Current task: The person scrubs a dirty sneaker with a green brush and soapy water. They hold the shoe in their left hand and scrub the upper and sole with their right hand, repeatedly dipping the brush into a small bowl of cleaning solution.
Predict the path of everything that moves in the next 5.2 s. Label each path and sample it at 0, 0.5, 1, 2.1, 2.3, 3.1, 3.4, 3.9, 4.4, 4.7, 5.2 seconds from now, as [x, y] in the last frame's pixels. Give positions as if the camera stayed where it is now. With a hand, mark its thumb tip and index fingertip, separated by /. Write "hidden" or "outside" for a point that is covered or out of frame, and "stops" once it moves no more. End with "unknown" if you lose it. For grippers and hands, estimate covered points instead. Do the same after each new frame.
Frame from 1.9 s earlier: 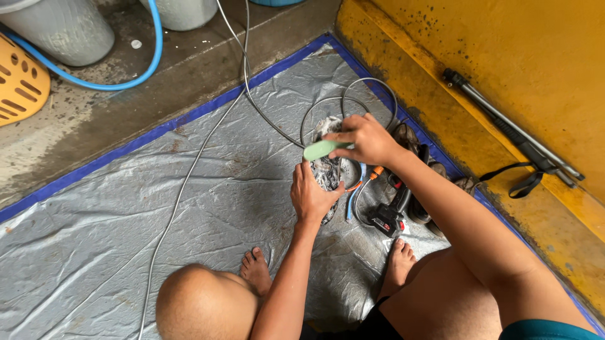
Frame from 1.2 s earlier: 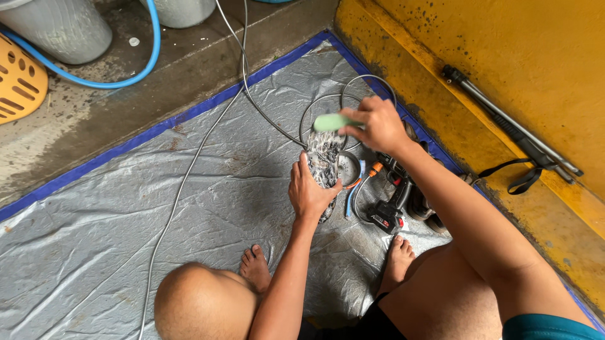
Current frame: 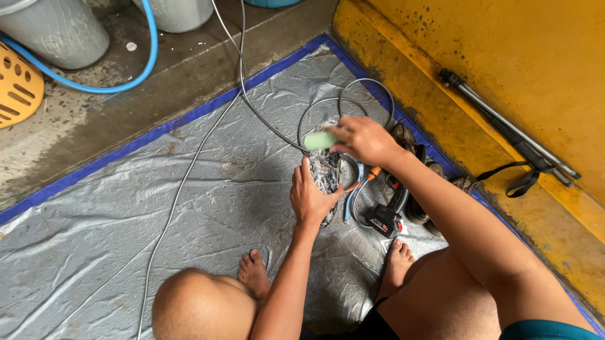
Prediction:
light green scrub brush: [328, 140] [335, 135] [341, 136] [339, 140] [341, 134] [334, 147] [334, 150] [336, 149] [336, 145] [339, 133] [332, 151]
right hand: [328, 148]/[328, 134] [338, 143]/[332, 125] [344, 145]/[337, 127] [341, 149]/[335, 132] [344, 144]/[336, 126] [337, 155]/[328, 138] [339, 158]/[329, 142] [340, 158]/[331, 142] [341, 155]/[330, 140] [343, 145]/[334, 126] [336, 160]/[328, 145]

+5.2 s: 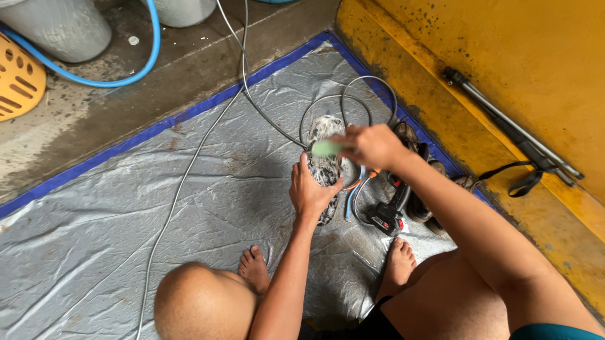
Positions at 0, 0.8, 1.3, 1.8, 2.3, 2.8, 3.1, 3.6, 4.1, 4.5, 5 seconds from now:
light green scrub brush: [335, 147] [340, 131] [337, 148] [347, 115] [341, 118] [335, 153] [339, 152] [342, 139] [343, 151] [337, 170] [344, 146]
right hand: [339, 157]/[331, 141] [340, 142]/[336, 122] [339, 159]/[333, 144] [345, 126]/[346, 108] [340, 129]/[339, 111] [336, 164]/[328, 146] [338, 159]/[333, 145] [344, 148]/[339, 133] [345, 160]/[337, 146] [339, 179]/[328, 163] [346, 156]/[339, 138]

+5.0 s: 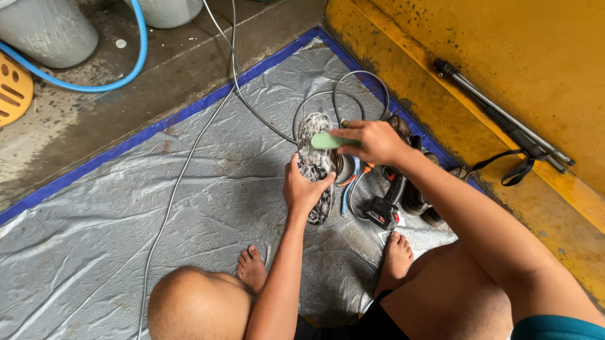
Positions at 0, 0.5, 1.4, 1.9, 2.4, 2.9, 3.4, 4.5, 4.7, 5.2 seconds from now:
light green scrub brush: [335, 142] [331, 139] [329, 155] [331, 144] [337, 130] [338, 131] [334, 144] [333, 127] [319, 156] [335, 134]
right hand: [337, 152]/[330, 134] [333, 153]/[326, 135] [332, 165]/[322, 148] [332, 154]/[326, 139] [341, 141]/[334, 121] [340, 142]/[336, 125] [335, 152]/[328, 135] [331, 137]/[331, 120] [316, 165]/[312, 148] [338, 146]/[332, 125]

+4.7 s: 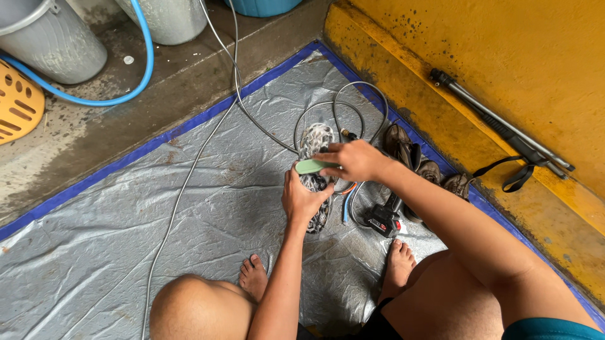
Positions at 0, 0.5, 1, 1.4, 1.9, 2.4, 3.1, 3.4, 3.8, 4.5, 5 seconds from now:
light green scrub brush: [319, 165] [334, 144] [332, 156] [333, 145] [328, 138] [320, 157] [319, 157] [337, 129] [340, 130] [340, 131] [336, 135]
right hand: [316, 174]/[312, 158] [337, 155]/[331, 135] [336, 165]/[326, 148] [337, 152]/[330, 137] [330, 148]/[327, 129] [324, 167]/[314, 149] [323, 162]/[315, 146] [337, 138]/[337, 122] [340, 138]/[339, 123] [339, 137]/[339, 123] [335, 144]/[335, 130]

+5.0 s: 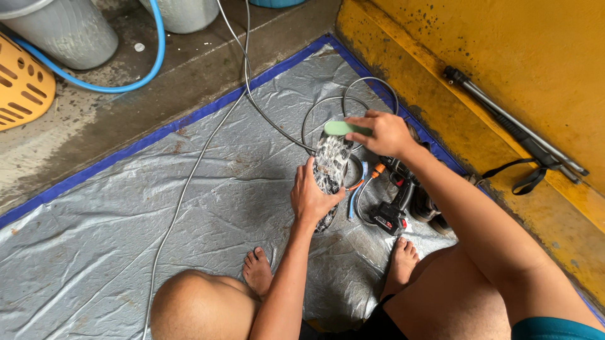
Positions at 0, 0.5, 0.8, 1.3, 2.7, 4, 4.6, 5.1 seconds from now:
light green scrub brush: [347, 128] [335, 145] [341, 137] [339, 139] [347, 132] [338, 148] [331, 159] [324, 157]
left hand: [342, 190]/[312, 158] [343, 189]/[312, 158] [341, 189]/[310, 157] [340, 187]/[308, 157] [341, 185]/[308, 157] [336, 182]/[301, 155] [338, 184]/[304, 154] [339, 182]/[284, 145]
right hand: [345, 137]/[345, 123] [334, 153]/[331, 136] [338, 146]/[337, 131] [337, 146]/[336, 133] [347, 142]/[345, 123] [339, 157]/[334, 142] [332, 168]/[325, 151] [325, 166]/[323, 152]

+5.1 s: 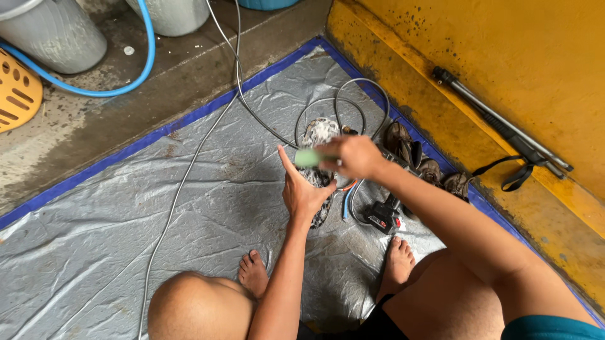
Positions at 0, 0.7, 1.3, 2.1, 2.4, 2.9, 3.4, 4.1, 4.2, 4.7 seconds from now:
light green scrub brush: [319, 158] [325, 147] [329, 173] [333, 167] [333, 165] [332, 162] [325, 136] [338, 131] [327, 148] [325, 149]
left hand: [333, 182]/[278, 146] [330, 183]/[273, 147] [327, 184]/[271, 145] [330, 181]/[285, 149] [328, 177]/[294, 156] [332, 181]/[299, 158] [331, 183]/[299, 155] [337, 191]/[308, 157] stops
right hand: [319, 167]/[317, 153] [328, 156]/[323, 138] [330, 178]/[320, 165] [338, 175]/[327, 158] [333, 173]/[323, 157] [334, 170]/[323, 154] [327, 146]/[326, 128] [339, 142]/[338, 124] [327, 158]/[322, 141] [325, 158]/[320, 142]

